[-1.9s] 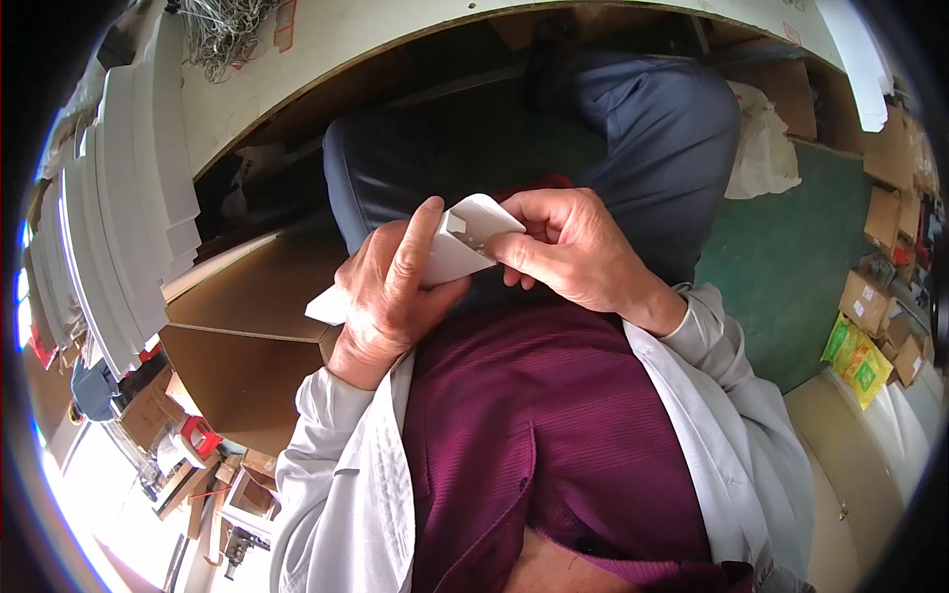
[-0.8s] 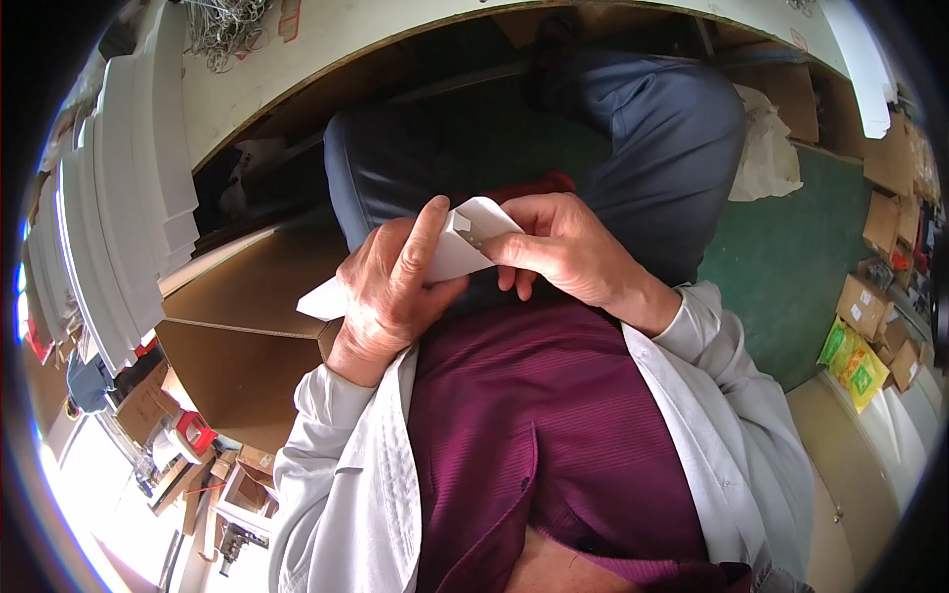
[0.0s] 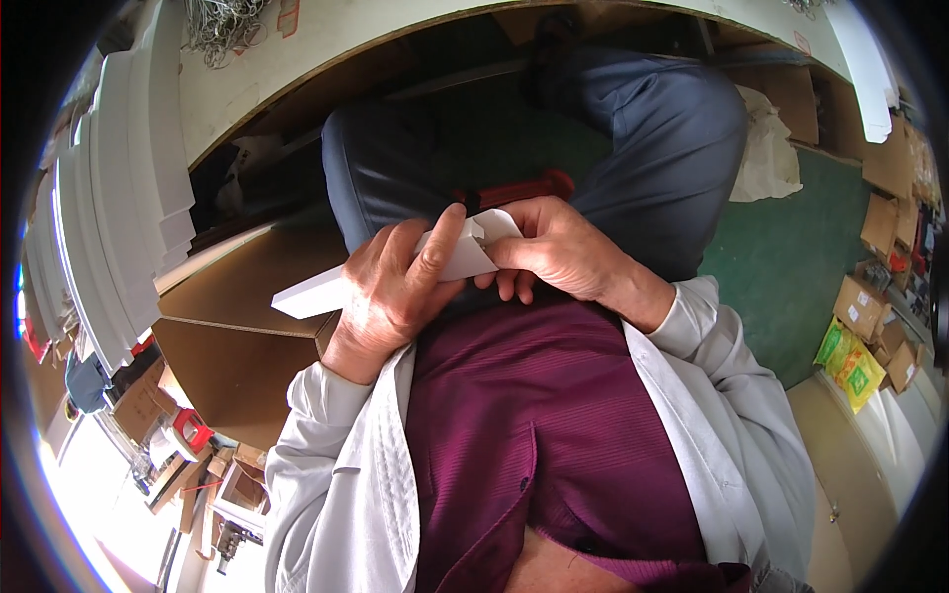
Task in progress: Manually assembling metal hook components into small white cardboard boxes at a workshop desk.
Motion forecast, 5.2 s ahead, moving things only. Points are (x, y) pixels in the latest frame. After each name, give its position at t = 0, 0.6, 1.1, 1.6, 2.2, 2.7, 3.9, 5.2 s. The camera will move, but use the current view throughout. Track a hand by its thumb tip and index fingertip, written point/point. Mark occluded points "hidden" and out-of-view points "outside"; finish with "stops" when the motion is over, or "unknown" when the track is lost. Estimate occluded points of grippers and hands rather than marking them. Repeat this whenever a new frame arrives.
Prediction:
long white cardboard box: (400, 268) (408, 264) (408, 262) (414, 262) (446, 236) (460, 244) stops
left hand: (451, 277)/(464, 209) (444, 269)/(452, 196) (444, 269)/(448, 192) (452, 267)/(457, 196) (477, 250)/(466, 175) (493, 268)/(484, 198) (486, 262)/(473, 189) (482, 254)/(465, 184)
right hand: (484, 248)/(470, 256) (505, 235)/(483, 244) (506, 258)/(491, 235) (501, 263)/(505, 253) (504, 265)/(493, 224) (502, 259)/(498, 243) (509, 224)/(509, 210) (501, 211)/(501, 215)

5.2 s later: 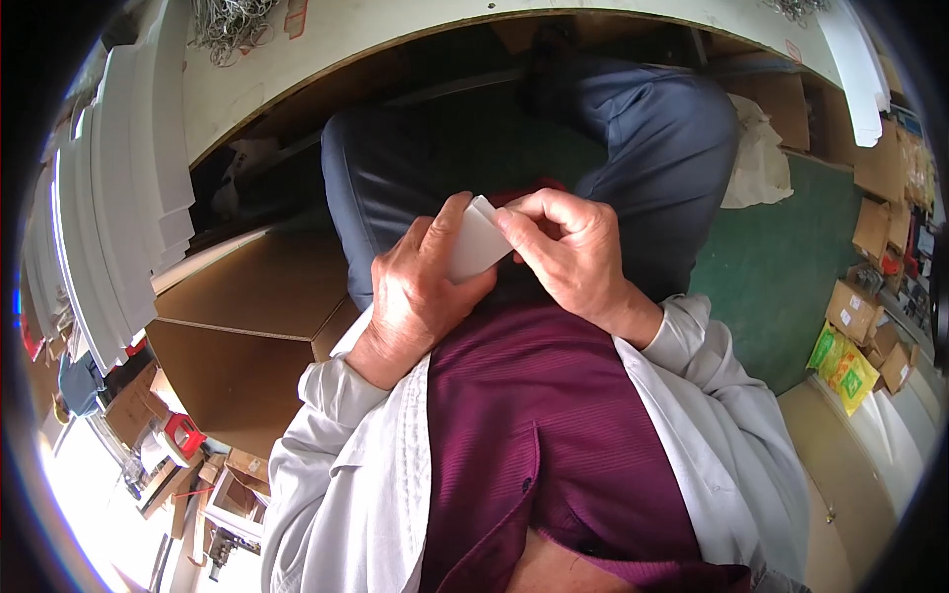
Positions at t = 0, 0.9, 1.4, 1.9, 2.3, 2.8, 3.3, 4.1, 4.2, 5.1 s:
long white cardboard box: (460, 252) (451, 240) (459, 192) (444, 180) (441, 177) (436, 177) (443, 209) (40, 286) (43, 296) (64, 291)
left hand: (481, 259)/(466, 189) (480, 242)/(452, 176) (382, 285)/(364, 232) (289, 290)/(299, 232) (257, 278)/(270, 212) (240, 289)/(279, 199) (361, 327)/(356, 290) (94, 339)/(87, 339) (83, 339)/(78, 337) (89, 305)/(78, 304)
right hand: (501, 215)/(500, 220) (476, 237)/(465, 177) (600, 121)/(585, 92) (616, 105)/(598, 97) (577, 126)/(567, 131) (563, 133)/(558, 139) (595, 91)/(567, 86) outside outside (457, 1)/outside

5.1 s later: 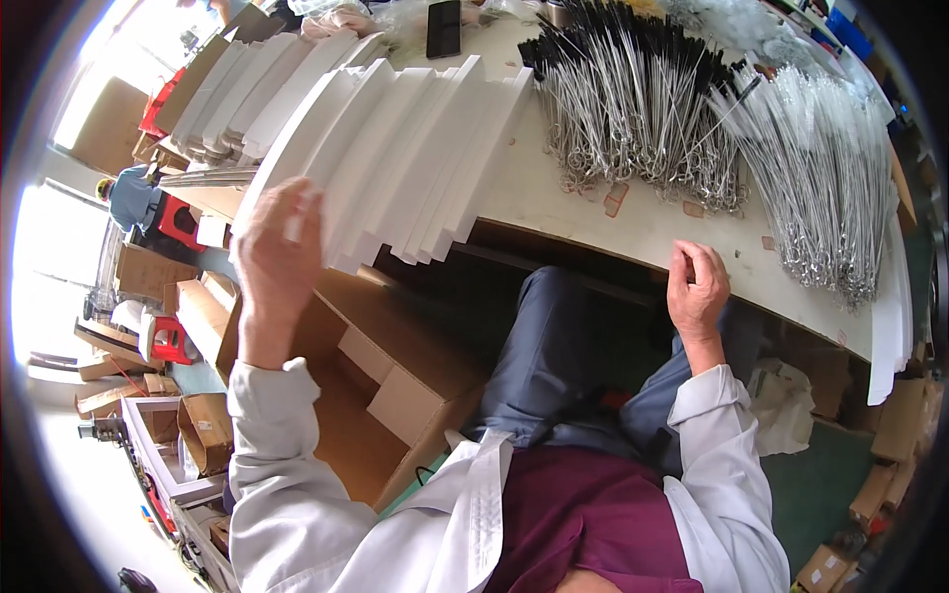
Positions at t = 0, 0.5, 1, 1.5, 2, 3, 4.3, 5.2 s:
left hand: (314, 197)/(302, 181) (463, 222)/(456, 187) (469, 212)/(452, 192) (448, 212)/(428, 199) (491, 243)/(492, 216) (620, 256)/(621, 249) (643, 248)/(653, 230) (629, 240)/(636, 230)
right hand: (680, 251)/(679, 244) (677, 249)/(678, 241) (675, 250)/(676, 242) (666, 251)/(668, 243) (690, 251)/(693, 246) (682, 182)/(685, 180) (848, 352)/(862, 348) (871, 382)/(888, 375)

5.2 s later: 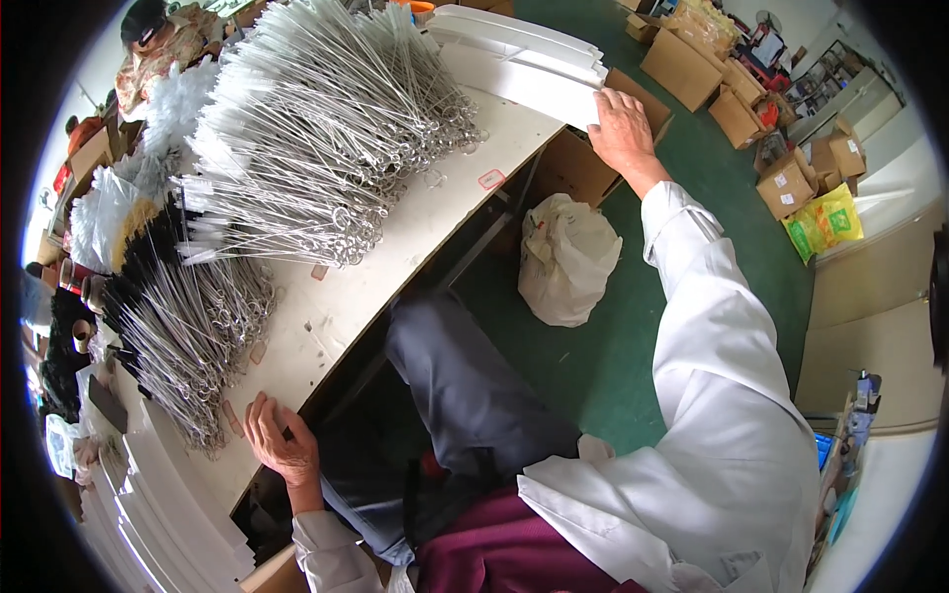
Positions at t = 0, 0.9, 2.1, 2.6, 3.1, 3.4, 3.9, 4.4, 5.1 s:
long white cardboard box: (523, 85) (572, 215) (304, 479) (319, 487) (322, 490) (333, 489) (344, 482) (351, 464) (317, 434)
left hand: (277, 409)/(269, 400) (323, 410)/(303, 402) (357, 443)/(312, 408) (368, 453)/(329, 425) (371, 455)/(336, 426) (381, 458)/(347, 429) (388, 452)/(358, 423) (389, 459)/(354, 436) (332, 461)/(285, 428)
right hand: (592, 123)/(597, 94) (573, 248)/(580, 219) (382, 411)/(355, 378) (381, 426)/(379, 395) (368, 431)/(378, 423) (373, 427)/(382, 430) (394, 439)/(359, 410) (390, 446)/(358, 417) (358, 419)/(323, 384)

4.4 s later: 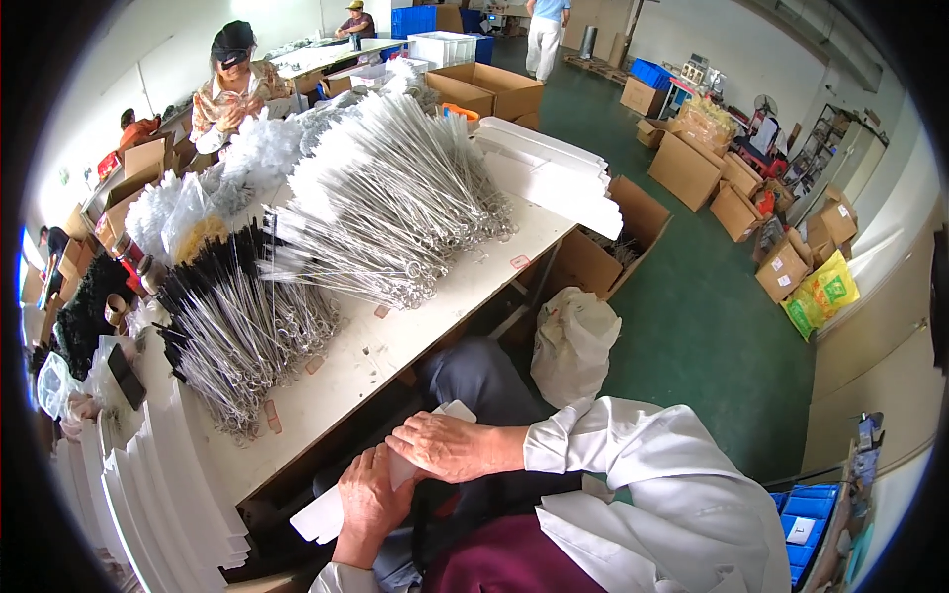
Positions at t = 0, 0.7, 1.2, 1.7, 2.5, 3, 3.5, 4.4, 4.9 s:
long white cardboard box: (381, 471) (358, 438) (334, 408) (330, 407) (326, 400) (323, 398) (326, 398) (337, 405) (343, 403)
left hand: (412, 480)/(386, 453) (361, 471)/(326, 430) (328, 446)/(297, 408) (324, 434)/(300, 406) (324, 426)/(298, 398) (321, 424)/(296, 396) (324, 428)/(297, 400) (339, 436)/(305, 405) (336, 438)/(307, 407)
right hand: (416, 468)/(392, 437) (394, 435)/(371, 399) (371, 406)/(346, 375) (365, 400)/(342, 378) (364, 391)/(342, 368) (360, 390)/(339, 363) (363, 394)/(341, 365) (374, 406)/(346, 370) (356, 421)/(325, 393)

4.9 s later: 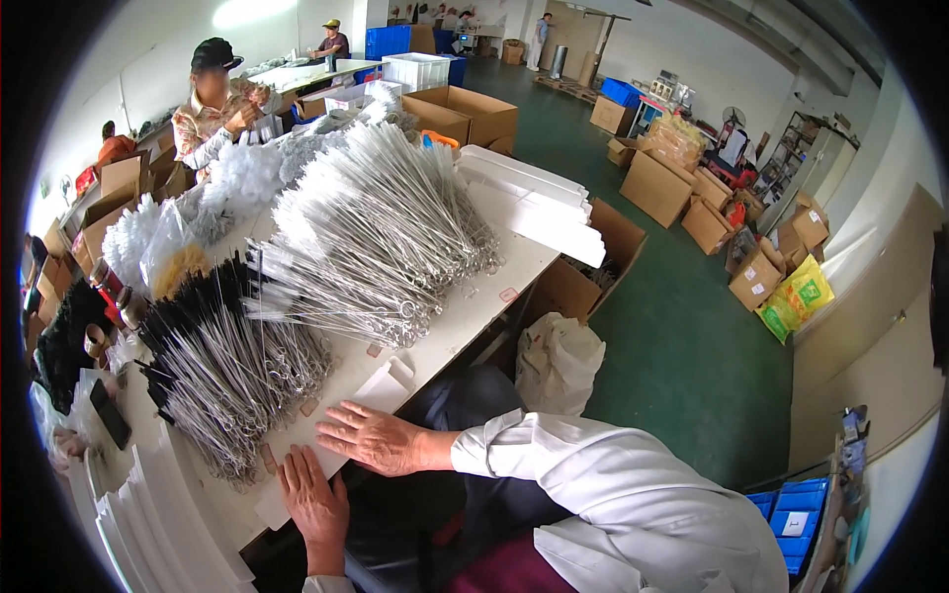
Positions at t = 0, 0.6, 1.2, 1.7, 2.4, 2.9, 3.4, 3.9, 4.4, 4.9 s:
long white cardboard box: (338, 442) (335, 442) (337, 449) (367, 521) (391, 523) (406, 536) (412, 538) (425, 537) stops
left hand: (333, 477)/(302, 447) (299, 497)/(275, 467) (293, 517)/(270, 490) (393, 529)/(360, 496) (413, 531)/(371, 502) (431, 529)/(394, 505) (434, 530)/(392, 511) (444, 532)/(404, 518) (448, 533)/(413, 525) (447, 535)/(414, 529)
right hand: (353, 460)/(320, 433) (386, 419)/(364, 384) (393, 419)/(376, 386) (388, 497)/(371, 488) (405, 498)/(404, 497) (414, 521)/(416, 518) (418, 525)/(406, 510) (419, 518)/(420, 516) (425, 516)/(432, 520) (425, 519)/(431, 521)

